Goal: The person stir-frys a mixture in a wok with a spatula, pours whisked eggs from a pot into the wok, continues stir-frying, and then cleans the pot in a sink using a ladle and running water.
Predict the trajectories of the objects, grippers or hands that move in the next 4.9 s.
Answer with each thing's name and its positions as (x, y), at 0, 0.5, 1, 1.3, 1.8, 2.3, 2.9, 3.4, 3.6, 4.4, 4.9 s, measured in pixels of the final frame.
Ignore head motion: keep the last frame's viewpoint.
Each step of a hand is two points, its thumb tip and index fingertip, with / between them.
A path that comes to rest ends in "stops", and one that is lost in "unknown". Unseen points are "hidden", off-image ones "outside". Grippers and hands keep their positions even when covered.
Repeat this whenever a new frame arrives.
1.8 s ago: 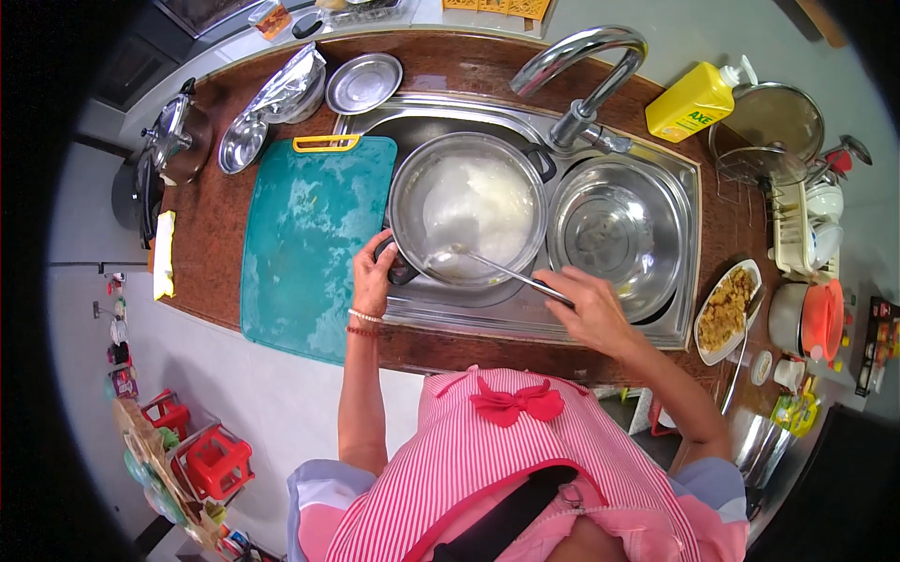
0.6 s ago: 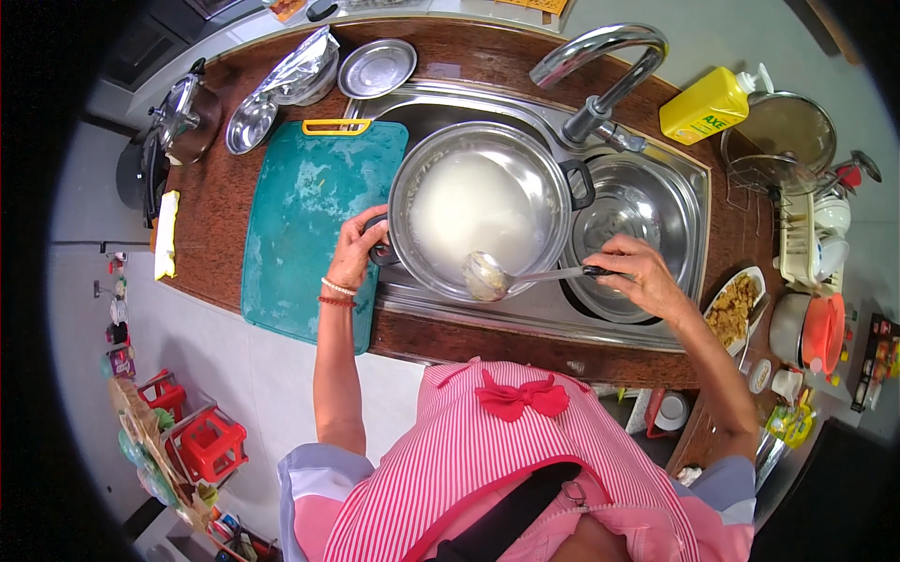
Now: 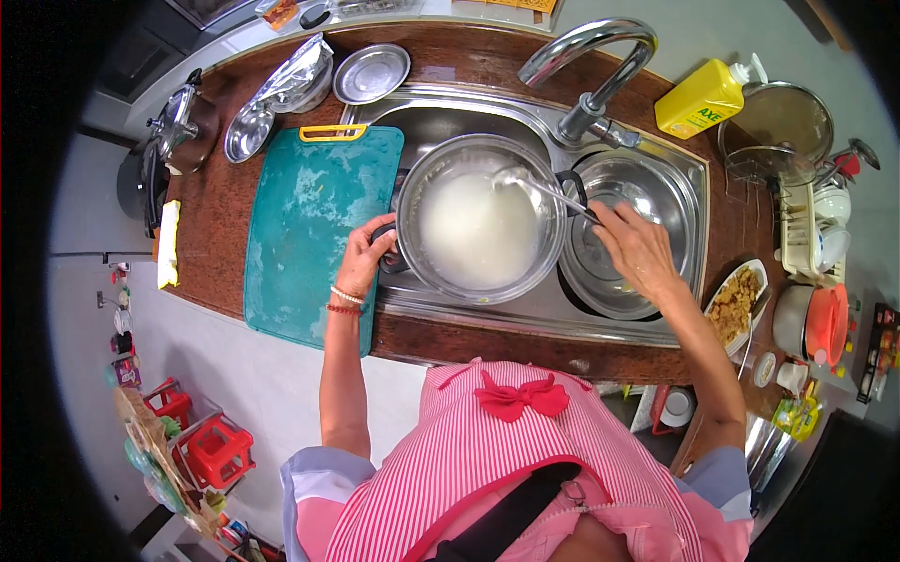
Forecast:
steel pot with two black handles: (481, 219) (475, 197) (472, 194) (473, 195) (474, 200) (473, 201) (482, 214) (475, 215) (480, 219) (463, 205) (470, 219)
steel ladle with black handle: (548, 192) (533, 248) (528, 255) (546, 261) (550, 256) (544, 275) (541, 199) (498, 264) (482, 207) (495, 256) (506, 172)
left hand: (394, 232)/(400, 219) (412, 235)/(412, 223) (412, 239)/(412, 225) (414, 238)/(413, 224) (412, 240)/(412, 227) (413, 241)/(412, 228) (415, 247)/(416, 234) (409, 246)/(410, 234) (409, 247)/(411, 235) (387, 235)/(389, 222) (391, 236)/(394, 224)
right hand: (603, 228)/(598, 205) (561, 275)/(562, 282) (578, 300)/(575, 278) (599, 301)/(596, 278) (602, 297)/(598, 272) (595, 316)/(593, 290) (566, 243)/(572, 225) (525, 278)/(533, 296) (504, 236)/(512, 245) (539, 282)/(536, 269) (569, 195)/(545, 173)

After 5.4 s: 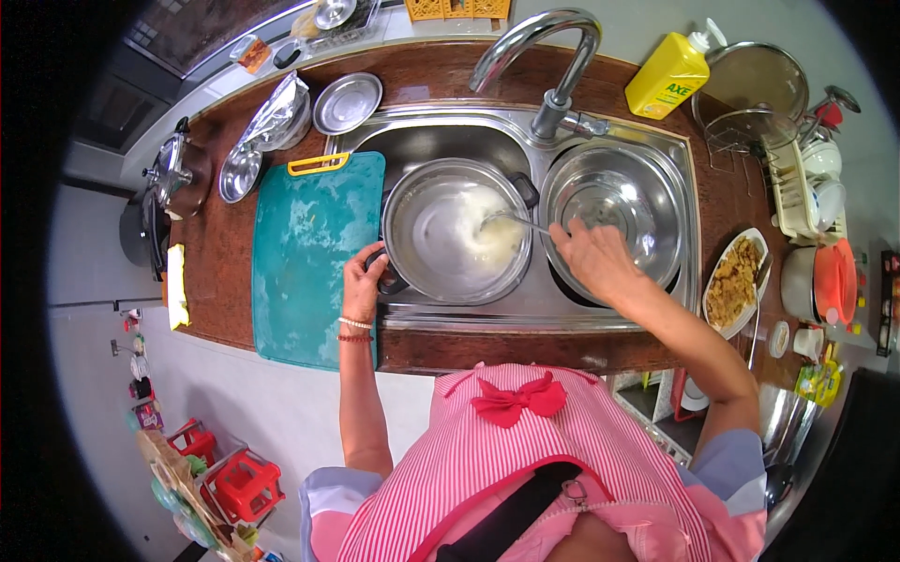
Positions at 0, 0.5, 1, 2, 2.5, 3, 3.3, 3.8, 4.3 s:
steel pot with two black handles: (457, 230) (464, 228) (516, 265) (527, 411) (323, 424) (216, 360) (210, 318) (217, 284) (217, 283)
steel ladle with black handle: (525, 223) (501, 266) (552, 270) (541, 355) (370, 355) (255, 318) (254, 290) (264, 265) (257, 271)
left hand: (386, 256)/(388, 245) (393, 264)/(392, 250) (434, 295)/(433, 277) (469, 438)/(466, 417) (322, 451)/(315, 434) (230, 394)/(227, 381) (216, 356)/(215, 342) (210, 312)/(213, 300) (182, 246)/(169, 233)
right hand: (571, 246)/(569, 238) (541, 287)/(536, 288) (590, 299)/(594, 294) (523, 349)/(510, 347) (334, 366)/(322, 370) (232, 338)/(219, 328) (227, 304)/(215, 293) (236, 269)/(234, 264) (237, 264)/(234, 258)

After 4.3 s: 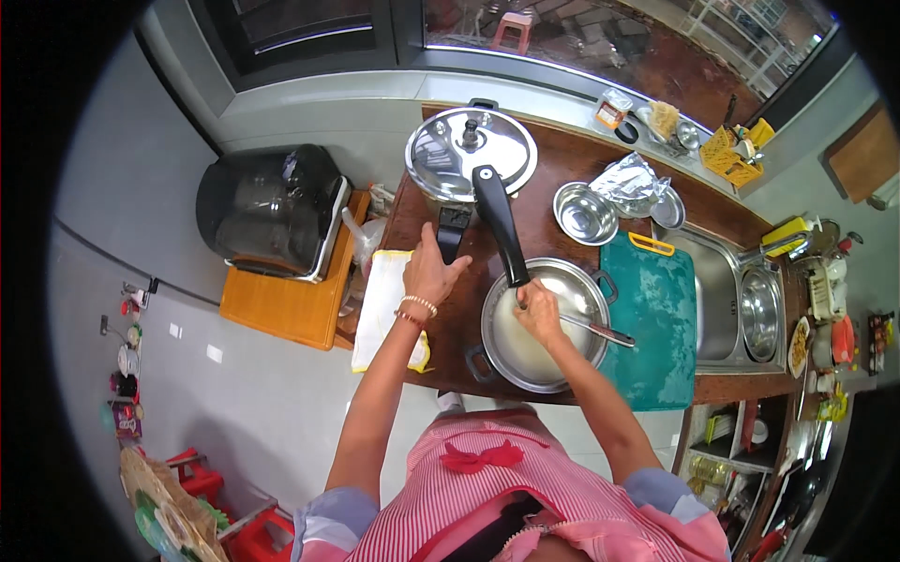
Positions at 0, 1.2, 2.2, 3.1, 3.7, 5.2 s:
steel ladle with black handle: (577, 322) (534, 343) (509, 340) (510, 342) (506, 328) (499, 337)
steel pressure cooker with lid: (471, 159) (470, 136) stops
left hand: (460, 258)/(426, 229) (535, 369)/(531, 353) (495, 360)/(488, 362) (490, 362)/(487, 358) (487, 362)/(487, 351) (482, 379)/(487, 355)
right hand: (518, 307)/(524, 300) (534, 305)/(530, 297) (540, 332)/(533, 316) (535, 332)/(529, 322) (535, 306)/(538, 307) (539, 315)/(529, 322)

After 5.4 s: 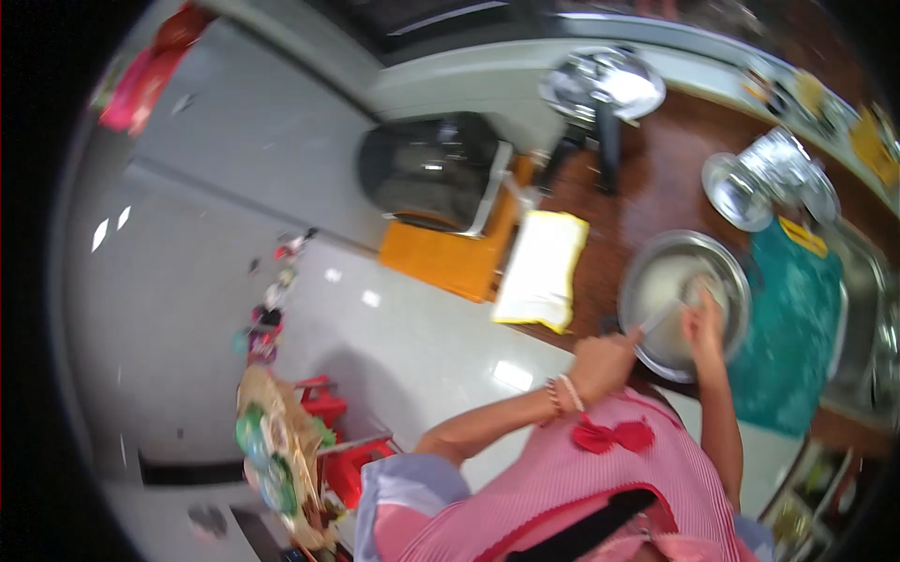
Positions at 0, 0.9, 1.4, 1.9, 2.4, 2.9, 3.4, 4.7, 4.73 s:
steel ladle with black handle: (658, 318) (640, 328) (641, 339) (633, 316) (631, 326) (636, 336) (631, 338) (628, 322) (629, 323)
left hand: (627, 354)/(635, 330) (637, 347)/(633, 356) (638, 360)/(629, 364) (620, 350)/(606, 350) (602, 355)/(596, 350) (608, 359)/(602, 354) (605, 362)/(599, 357) (603, 350)/(596, 346) (603, 350)/(596, 345)
right hand: (700, 287)/(685, 303) (663, 315)/(662, 300) (660, 328)/(661, 312) (675, 337)/(673, 331) (664, 308)/(665, 301) (667, 304)/(668, 302) (667, 312)/(666, 314) (700, 296)/(701, 299) (700, 295)/(701, 299)

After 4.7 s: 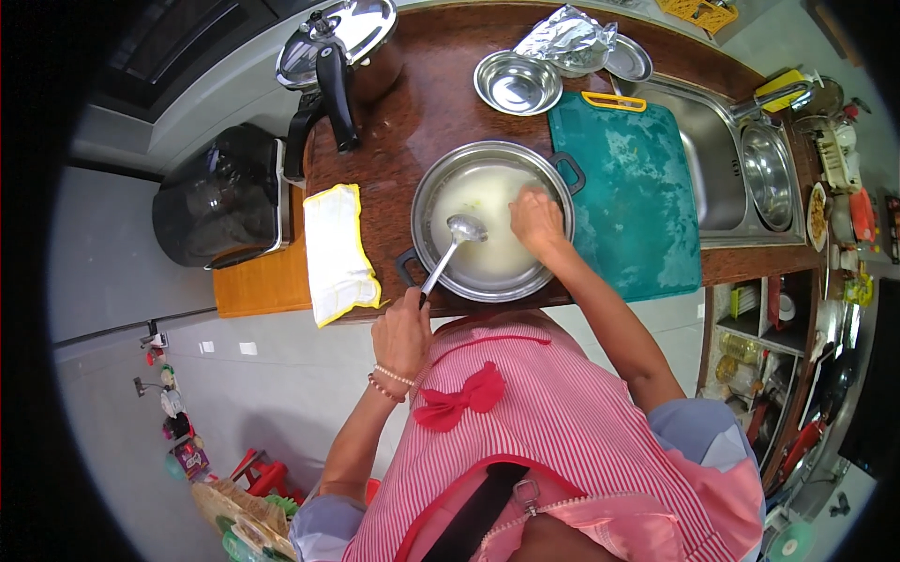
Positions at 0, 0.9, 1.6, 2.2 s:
right hand: (516, 203)/(520, 207) (507, 201)/(508, 203) (513, 224)/(509, 218) (502, 223)/(500, 213)

